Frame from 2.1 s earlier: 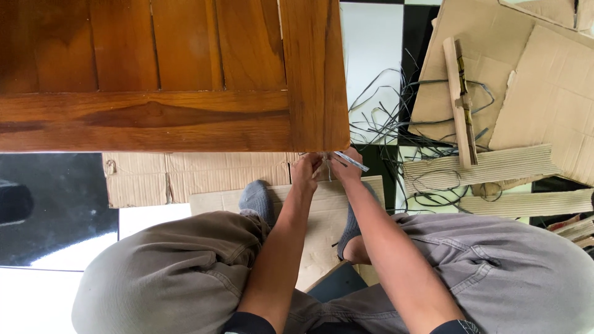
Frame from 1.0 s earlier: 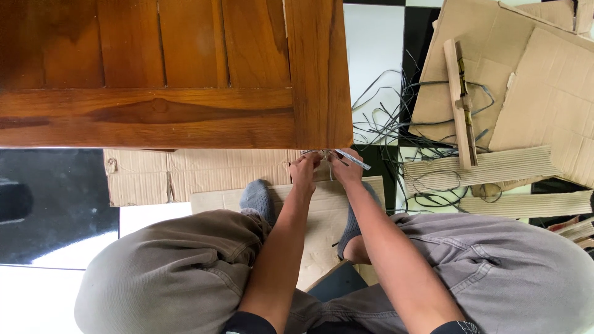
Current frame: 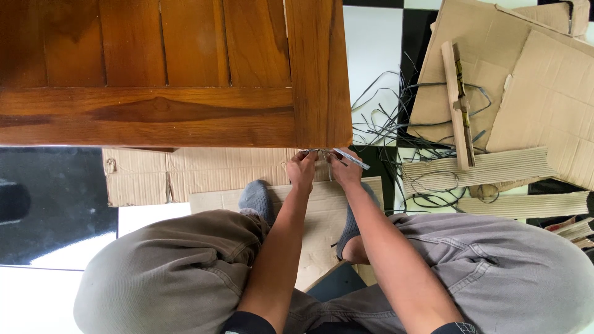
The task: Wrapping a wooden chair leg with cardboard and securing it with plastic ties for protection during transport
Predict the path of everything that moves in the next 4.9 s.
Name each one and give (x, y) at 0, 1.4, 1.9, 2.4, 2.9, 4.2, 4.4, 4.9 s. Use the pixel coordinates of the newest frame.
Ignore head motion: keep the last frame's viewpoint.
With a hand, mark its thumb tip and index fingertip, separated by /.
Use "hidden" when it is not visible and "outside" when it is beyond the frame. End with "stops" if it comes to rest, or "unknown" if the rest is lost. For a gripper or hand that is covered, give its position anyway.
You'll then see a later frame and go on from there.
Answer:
folded cardboard strip: (458, 106) (458, 106) (458, 106) (445, 96) (424, 110) (224, 191) (220, 184) (219, 147)
flat grey plastic tie: (344, 155) (350, 75) stops
left hand: (316, 154)/(317, 156) (331, 172)/(329, 171) (331, 172)/(329, 170) (328, 174)/(325, 172) (338, 166)/(335, 167) (264, 171)/(255, 175) (256, 166)/(251, 167) (231, 129)/(236, 135)
right hand: (329, 153)/(328, 153) (363, 172)/(360, 172) (433, 153)/(441, 149) (427, 153)/(427, 148) (394, 156)/(400, 150) (274, 200)/(268, 192) (269, 191)/(270, 182) (271, 149)/(268, 132)

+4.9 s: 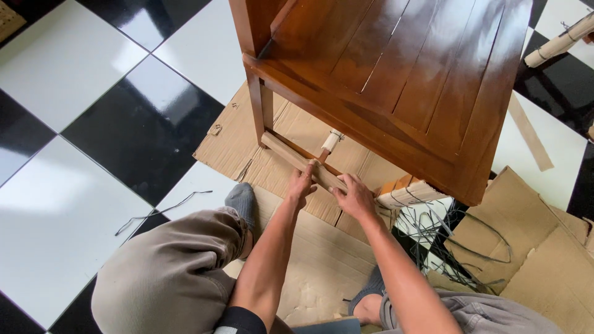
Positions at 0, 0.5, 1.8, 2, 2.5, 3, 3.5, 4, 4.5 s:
folded cardboard strip: (311, 167) (316, 164) (324, 159) (323, 160) (329, 162) (323, 152) stops
black plastic tie: hidden hidden hidden hidden hidden hidden (385, 219) (349, 216) (340, 211)
left hand: (312, 161)/(306, 167) (305, 162)/(288, 162) (303, 165)/(290, 154) (302, 164)/(289, 156) (302, 169)/(291, 159) (307, 189)/(307, 159) (318, 212)/(325, 204) (346, 206)/(347, 204) (344, 198)/(342, 198)
right hand: (334, 192)/(339, 179) (341, 186)/(342, 174) (343, 178)/(350, 170) (340, 179)/(349, 168) (341, 185)/(352, 163) (379, 225)/(388, 218) (379, 227)/(378, 221) (354, 212)/(351, 212) (337, 206)/(338, 206)

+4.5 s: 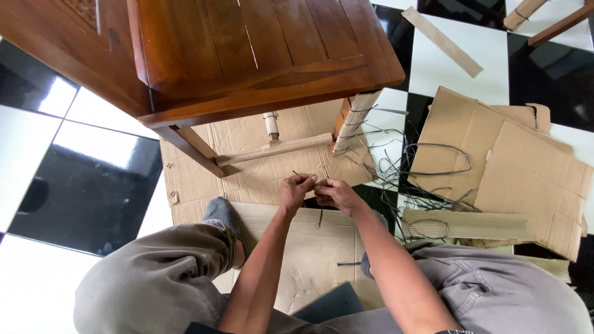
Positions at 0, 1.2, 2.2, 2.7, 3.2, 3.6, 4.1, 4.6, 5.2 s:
black plastic tie: (319, 191) (321, 162) (318, 153) (320, 139) (319, 139) (317, 138) (322, 145) stops
left hand: (316, 177)/(315, 178) (313, 155)/(309, 147) (317, 140)/(307, 145) (319, 140)/(315, 143) (318, 143)/(317, 143) (315, 145)/(316, 145) (313, 146)/(313, 145) stops
right hand: (315, 188)/(316, 187) (324, 152)/(322, 150) (321, 150)/(317, 157) (323, 138)/(320, 140) (323, 133)/(324, 133) (319, 131)/(320, 136) (330, 153)/(324, 158) (328, 147)/(329, 147) (314, 157)/(319, 155)

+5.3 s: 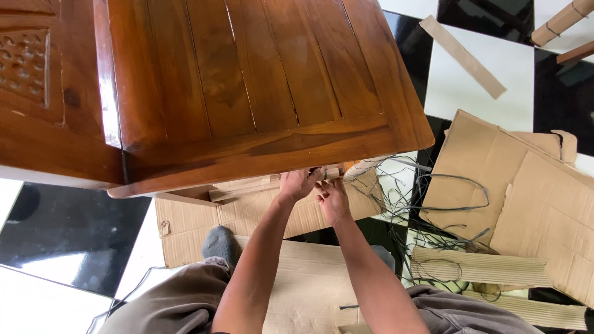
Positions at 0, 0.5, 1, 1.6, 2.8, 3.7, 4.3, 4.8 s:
left hand: (320, 174)/(317, 169) (320, 174)/(316, 169) (323, 171)/(316, 169) (323, 174)/(314, 176) (326, 168)/(312, 176) (325, 179)/(321, 174) (324, 181)/(325, 178) (326, 182)/(324, 179)
right hand: (322, 183)/(330, 179) (320, 184)/(332, 172) (323, 183)/(333, 172) (323, 182)/(331, 176) (325, 186)/(329, 188) (334, 188)/(332, 190) (324, 181)/(324, 182) (329, 184)/(333, 185)

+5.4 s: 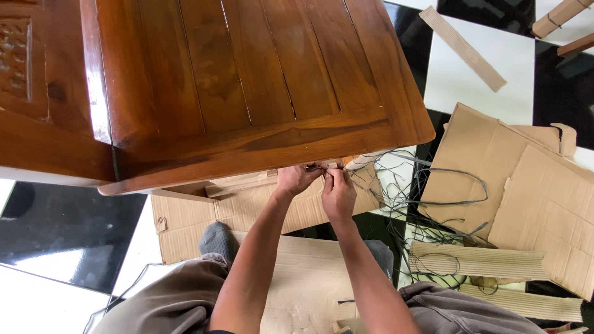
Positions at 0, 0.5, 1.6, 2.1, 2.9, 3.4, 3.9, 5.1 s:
left hand: (325, 172)/(320, 169) (325, 173)/(318, 166) (315, 170)/(309, 162) (313, 166)/(307, 163) (319, 170)/(313, 163) (314, 167)/(309, 158) (315, 167)/(310, 162) (321, 172)/(315, 168)

